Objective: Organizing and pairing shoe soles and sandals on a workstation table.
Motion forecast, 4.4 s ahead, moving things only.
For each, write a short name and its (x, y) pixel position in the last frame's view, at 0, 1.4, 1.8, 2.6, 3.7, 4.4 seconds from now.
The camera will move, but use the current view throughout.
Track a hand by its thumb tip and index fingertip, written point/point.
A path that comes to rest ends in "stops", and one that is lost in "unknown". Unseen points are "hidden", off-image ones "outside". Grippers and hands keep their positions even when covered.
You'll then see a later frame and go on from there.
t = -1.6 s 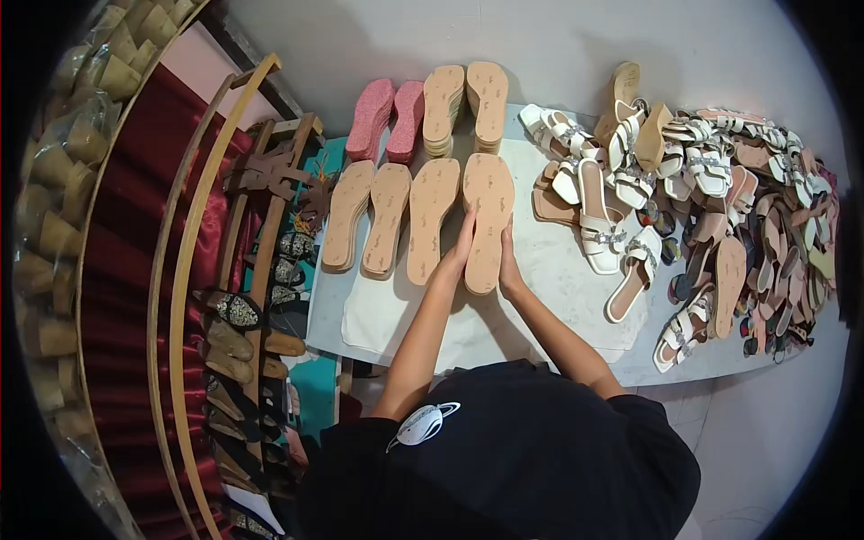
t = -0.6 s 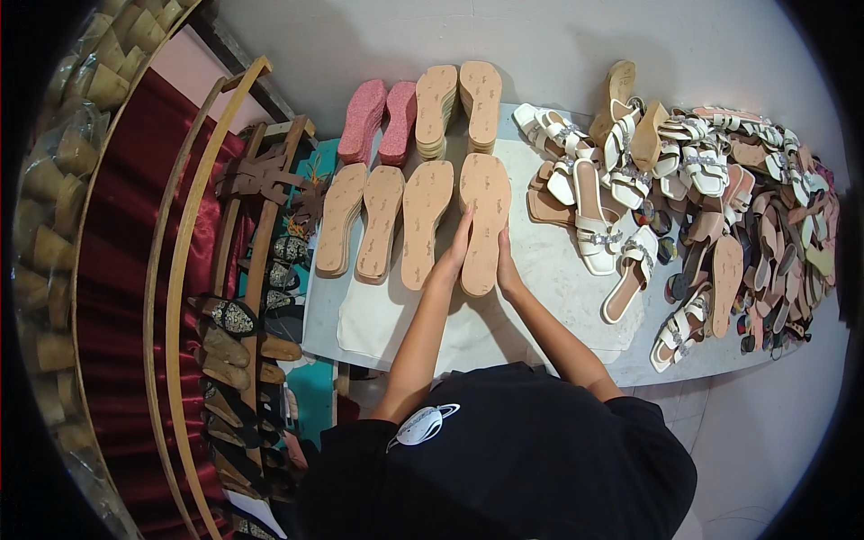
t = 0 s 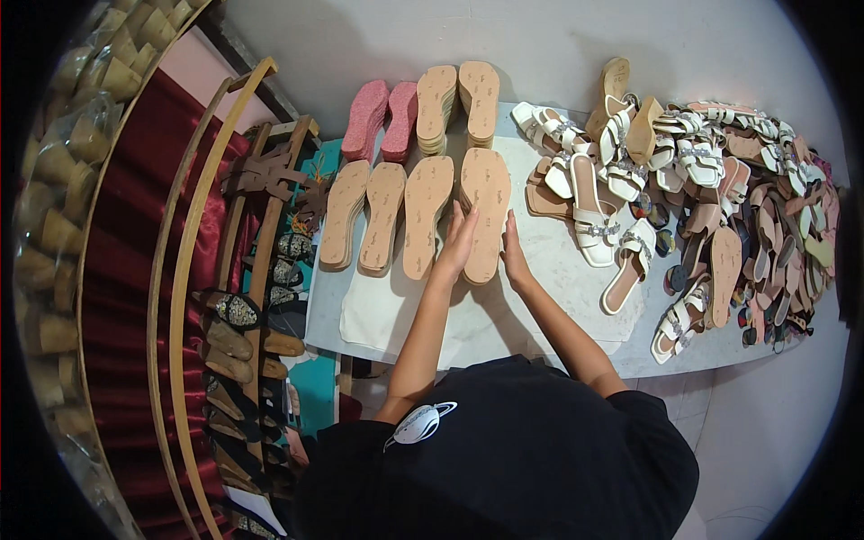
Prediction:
tan printed shoe sole: (725, 273) (736, 282) (732, 279) (674, 305) (619, 295) (536, 263)
left hand: (473, 208)/(454, 205) (690, 325)/(701, 299) (698, 313)/(704, 293) (655, 297)/(658, 293) (596, 289)/(603, 282) (515, 266)/(526, 255)
right hand: (513, 222)/(512, 212) (697, 329)/(712, 318) (699, 318)/(719, 305) (683, 286)/(706, 254) (594, 335)/(612, 285) (549, 345)/(553, 317)

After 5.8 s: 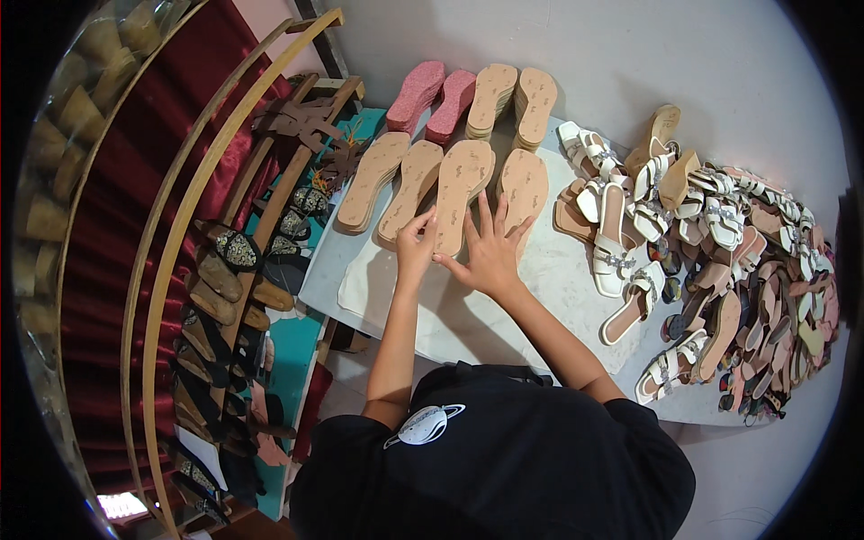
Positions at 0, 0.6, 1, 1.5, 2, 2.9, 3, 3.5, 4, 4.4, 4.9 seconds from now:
tan printed shoe sole: (722, 336) (722, 336) (722, 336) (722, 336) (722, 336) (722, 336) (722, 336) (722, 336) (724, 338) (709, 333) (686, 327)
left hand: (435, 219)/(435, 208) (435, 220)/(434, 207) (433, 220)/(433, 207) (432, 222)/(431, 209) (454, 230)/(438, 207) (626, 330)/(638, 312) (641, 342)/(654, 326) (679, 370)/(694, 356) (688, 363)/(699, 346) (695, 342)/(696, 332) (674, 331)/(674, 322)
right hand: (439, 258)/(472, 211) (437, 260)/(467, 213) (435, 261)/(465, 213) (435, 264)/(465, 215) (459, 266)/(476, 222) (629, 342)/(643, 329) (645, 354)/(659, 343) (683, 380)/(699, 374) (686, 369)/(710, 364) (664, 381)/(692, 369) (655, 381)/(673, 346)

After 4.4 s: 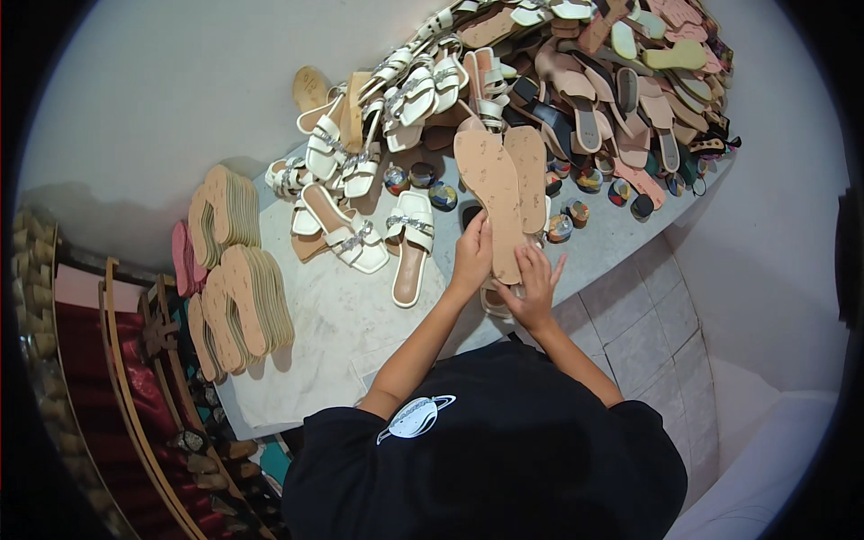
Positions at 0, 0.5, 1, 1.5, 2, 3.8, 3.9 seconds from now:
tan printed shoe sole: (495, 200) (451, 228) (452, 244) (407, 255) (332, 273) (247, 293) (248, 293)
left hand: (489, 223)/(490, 208) (442, 244)/(447, 230) (442, 267)/(448, 252) (402, 276)/(405, 259) (334, 296)/(337, 279) (250, 304)/(250, 296) (250, 304)/(250, 295)
right hand: (493, 286)/(516, 247) (465, 304)/(453, 259) (464, 252)/(443, 210) (432, 335)/(412, 292) (368, 310)/(359, 270) unknown

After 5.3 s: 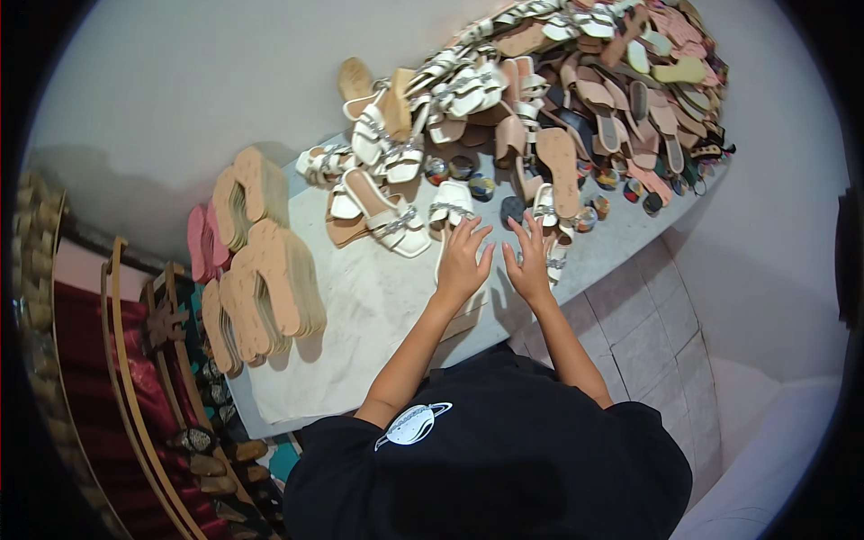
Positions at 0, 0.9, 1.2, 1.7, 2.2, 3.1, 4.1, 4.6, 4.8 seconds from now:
tan printed shoe sole: (562, 170) (561, 169) (567, 169) (552, 200) (577, 230) (559, 219) (384, 266) (278, 275) (272, 274)
left hand: (490, 248)/(489, 229) (542, 219)/(536, 192) (541, 212)/(530, 191) (542, 210)/(548, 205) (569, 239)/(572, 232) (547, 230)/(549, 224) (379, 279)/(369, 263) (283, 299)/(279, 280) (272, 295)/(271, 277)
right hand: (505, 247)/(510, 223) (550, 225)/(569, 194) (559, 222)/(578, 196) (558, 271)/(567, 238) (567, 202)/(574, 163) (559, 251)/(557, 217) (414, 315)/(417, 270) (315, 310)/(315, 270) (305, 304)/(306, 267)

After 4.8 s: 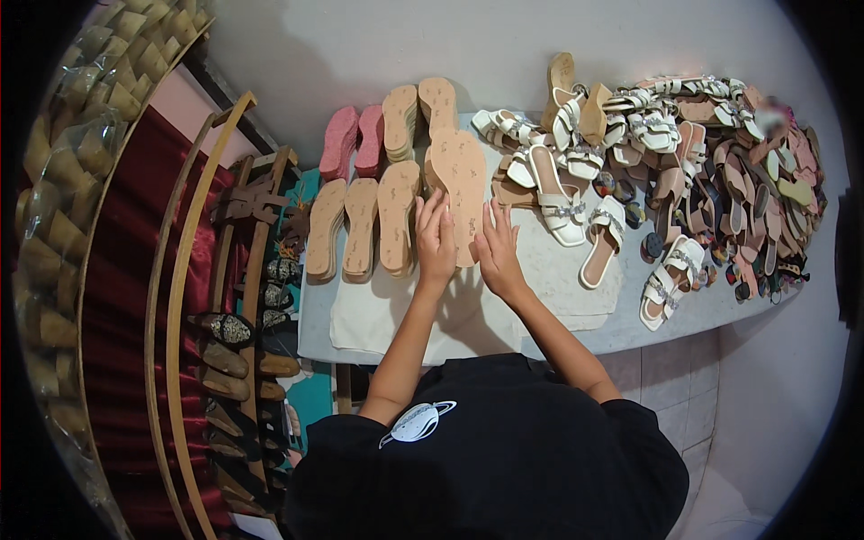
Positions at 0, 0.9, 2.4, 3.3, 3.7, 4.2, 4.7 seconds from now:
pale green shoe soles: hidden hidden hidden hidden (709, 161) (691, 158) (691, 150)
left hand: (447, 215)/(446, 199) (436, 216)/(437, 202) (566, 227)/(564, 204) (707, 192)/(717, 171) (691, 158)/(696, 145) (674, 147)/(674, 142) (668, 142)/(669, 128)

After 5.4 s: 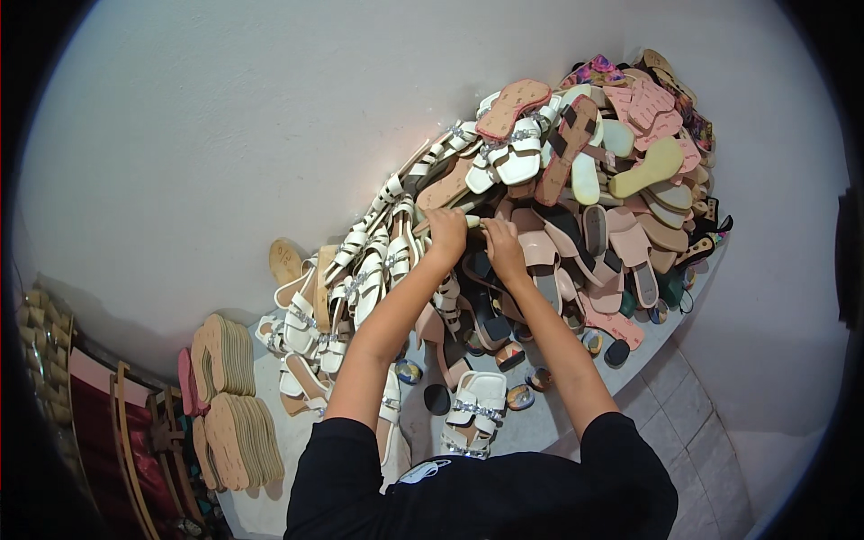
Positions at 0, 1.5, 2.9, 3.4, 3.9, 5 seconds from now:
tan printed shoe sole: hidden (476, 368) (361, 441) (303, 454) (236, 467) (231, 443)
left hand: (452, 225)/(451, 219) (446, 381)/(427, 358) (346, 451)/(342, 428) (292, 464)/(289, 444) (228, 475)/(225, 463) (219, 445)/(219, 439)
right hand: (485, 235)/(484, 223) (496, 415)/(504, 401) (365, 480)/(344, 459) (351, 526)/(331, 521) (260, 493)/(247, 475) (235, 458)/(230, 444)

